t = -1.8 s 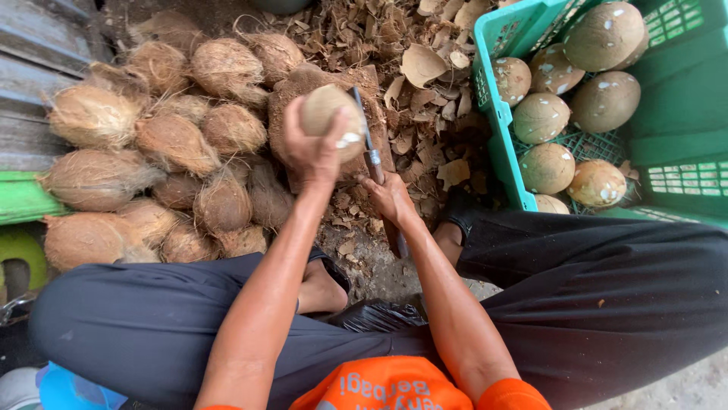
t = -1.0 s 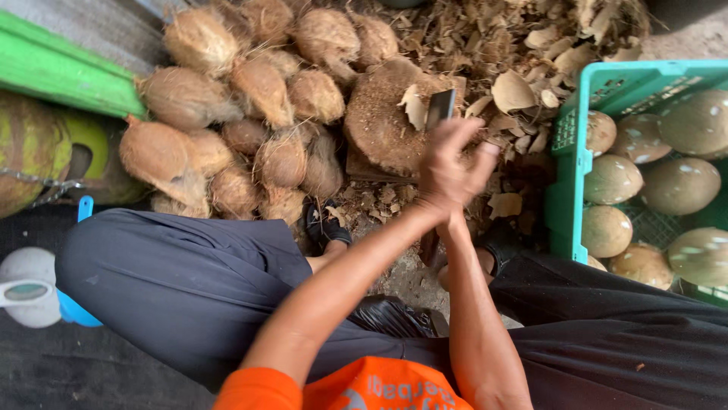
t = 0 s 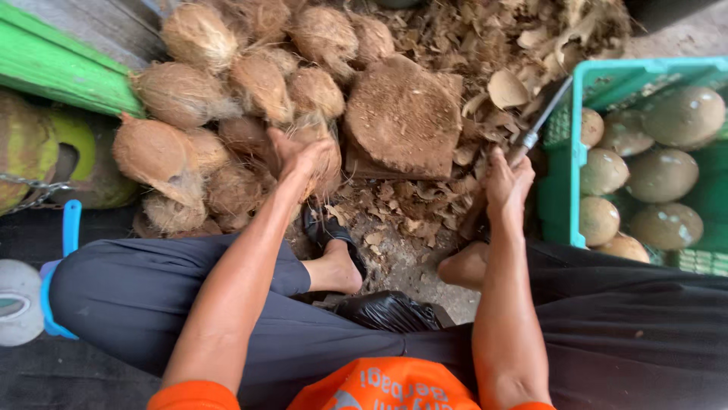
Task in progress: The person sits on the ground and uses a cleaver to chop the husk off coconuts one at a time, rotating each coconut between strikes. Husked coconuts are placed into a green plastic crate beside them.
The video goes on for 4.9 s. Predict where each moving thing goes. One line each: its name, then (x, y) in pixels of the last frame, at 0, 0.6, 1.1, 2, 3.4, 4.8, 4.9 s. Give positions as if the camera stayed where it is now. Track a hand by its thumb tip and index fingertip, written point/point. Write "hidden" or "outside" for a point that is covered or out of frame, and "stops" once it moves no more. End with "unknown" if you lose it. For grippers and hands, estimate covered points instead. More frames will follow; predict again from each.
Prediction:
wooden-handled cleaver: (527, 143) (478, 135) (472, 149) (414, 174) (458, 156) (445, 148) (466, 139)
brown hairy coconut: (309, 148) (387, 121) (392, 127) (375, 134) (394, 133) (372, 129) (373, 127)
left hand: (327, 141)/(285, 132) (380, 94)/(369, 104) (375, 101)/(370, 115) (360, 113)/(348, 127) (394, 108)/(385, 111) (362, 112)/(348, 108) (361, 113)/(346, 112)
right hand: (489, 145)/(494, 154) (455, 153)/(457, 150) (449, 173)/(448, 179) (404, 195)/(411, 208) (440, 180)/(442, 194) (420, 167)/(425, 182) (423, 163)/(422, 181)

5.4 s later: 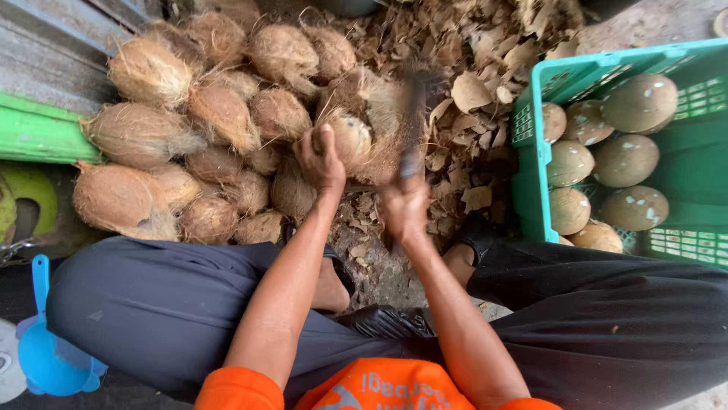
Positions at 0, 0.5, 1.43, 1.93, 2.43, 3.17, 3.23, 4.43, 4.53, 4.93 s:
wooden-handled cleaver: (408, 162) (447, 140) (460, 147) (460, 147) (460, 147) (447, 148) (450, 141) (405, 175) (412, 174) (401, 177)
brown hairy coconut: (342, 141) (344, 145) (347, 130) (351, 120) (354, 128) (343, 142) (343, 141) (354, 135) (351, 136) (352, 141)
tuft of coconut husk fibre: (386, 108) (386, 108) (385, 161) (385, 279) hidden hidden hidden hidden hidden hidden
left hand: (325, 129)/(317, 130) (324, 127)/(324, 126) (366, 125)/(340, 105) (365, 98)/(337, 100) (372, 129)/(331, 104) (347, 115)/(319, 121) (348, 113)/(314, 118) (362, 108)/(345, 118) (361, 106)/(339, 114) (359, 107)/(344, 123)
right hand: (383, 184)/(385, 198) (429, 163)/(439, 168) (369, 169)/(373, 177) (380, 272)/(388, 266) unknown

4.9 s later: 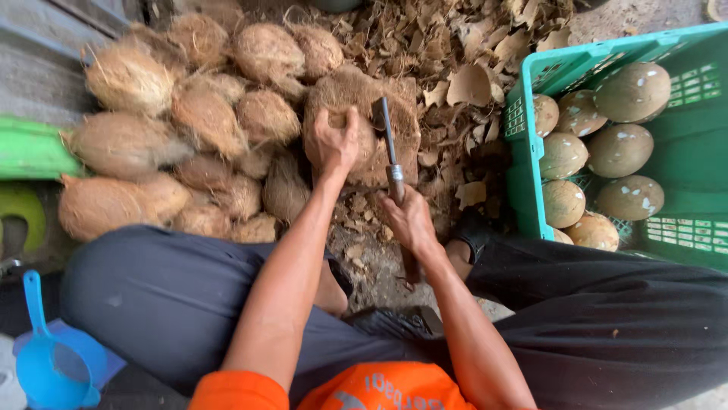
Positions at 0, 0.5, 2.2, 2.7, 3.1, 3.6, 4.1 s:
wooden-handled cleaver: (395, 174) (392, 176) hidden (426, 165) (399, 167) (400, 168) (418, 157)
brown hairy coconut: (345, 139) (343, 142) (359, 156) (357, 137) (347, 133) (345, 135) (352, 134)
left hand: (350, 104)/(336, 120) (340, 109)/(333, 122) (348, 132)/(344, 148) (355, 109)/(349, 123) (339, 97)/(332, 117) stops

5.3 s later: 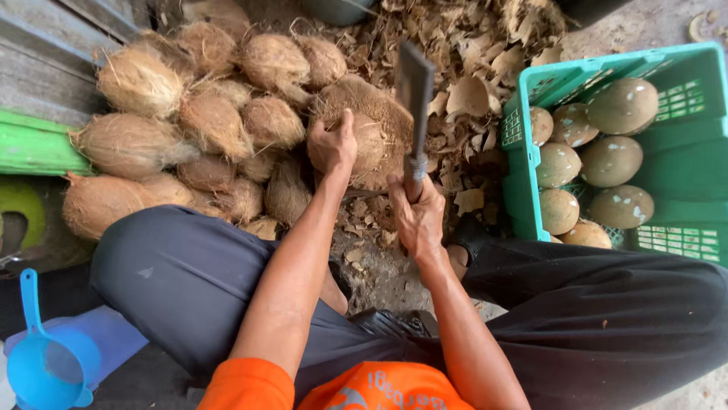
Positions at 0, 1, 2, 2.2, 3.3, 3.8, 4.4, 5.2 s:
wooden-handled cleaver: (415, 166) (417, 160) (381, 183) (385, 181) (382, 177) (445, 171) (406, 176) (417, 173)
brown hairy coconut: (354, 142) (340, 143) (335, 144) (331, 142) (330, 146) (335, 146) (352, 142) (353, 137)
left hand: (346, 111)/(324, 125) (338, 112)/(319, 123) (333, 118)/(321, 120) (333, 115)/(304, 120) (322, 128)/(310, 131) (328, 130)/(319, 124) (363, 115)/(351, 117) (346, 101)/(344, 120)
right hand: (395, 188)/(397, 199) (391, 184)/(396, 198) (367, 198)/(376, 211) (386, 196)/(394, 201) (381, 199)/(387, 210) (439, 187)/(448, 196) (391, 189)/(397, 198) (397, 181)/(399, 193)

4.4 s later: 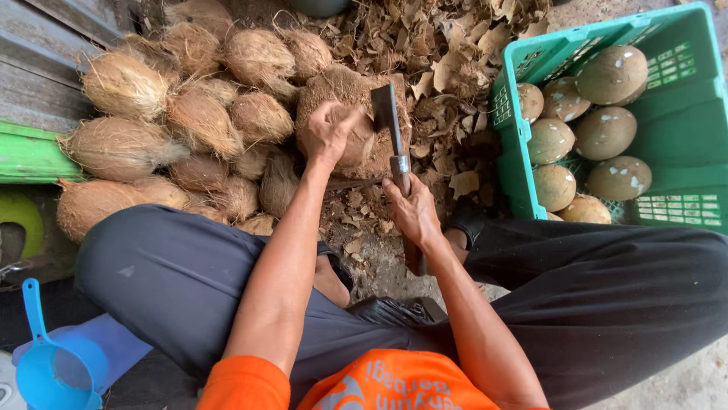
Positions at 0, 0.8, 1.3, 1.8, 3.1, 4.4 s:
wooden-handled cleaver: (400, 165) (411, 162) (391, 156) (411, 148) (403, 159) (394, 153)
left hand: (354, 108)/(343, 111) (336, 95)/(336, 114) (335, 100)/(339, 122) (334, 99)/(338, 124) (336, 99)/(338, 124) (355, 111)/(329, 123)

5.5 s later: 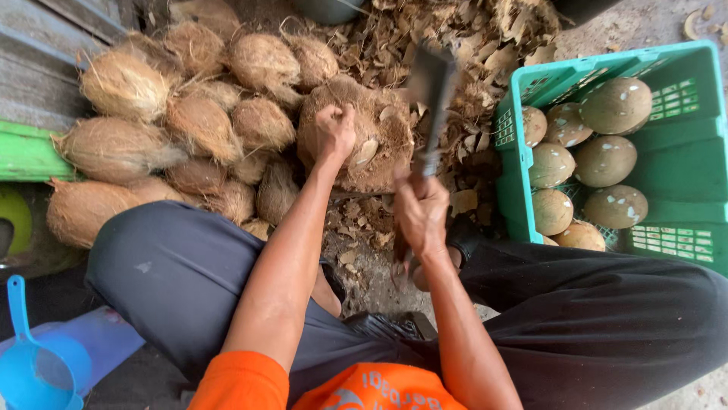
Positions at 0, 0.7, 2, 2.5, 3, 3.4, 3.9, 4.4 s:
wooden-handled cleaver: (425, 164) (396, 170) (392, 180) (405, 171) (389, 176) (411, 167) (401, 177) (392, 180)
left hand: (348, 102)/(346, 125) (345, 106)/(345, 122) (346, 107)/(339, 126) (344, 111)/(342, 129) (351, 115)/(326, 129) (349, 120)/(341, 125) (345, 115)/(336, 125) (350, 117)/(340, 132)
right hand: (397, 179)/(399, 198) (379, 185)/(383, 197) (380, 191)/(386, 208) (385, 188)/(385, 201) (374, 195)/(381, 207) (391, 185)/(395, 202) (389, 193)/(389, 197) (385, 195)/(387, 207)

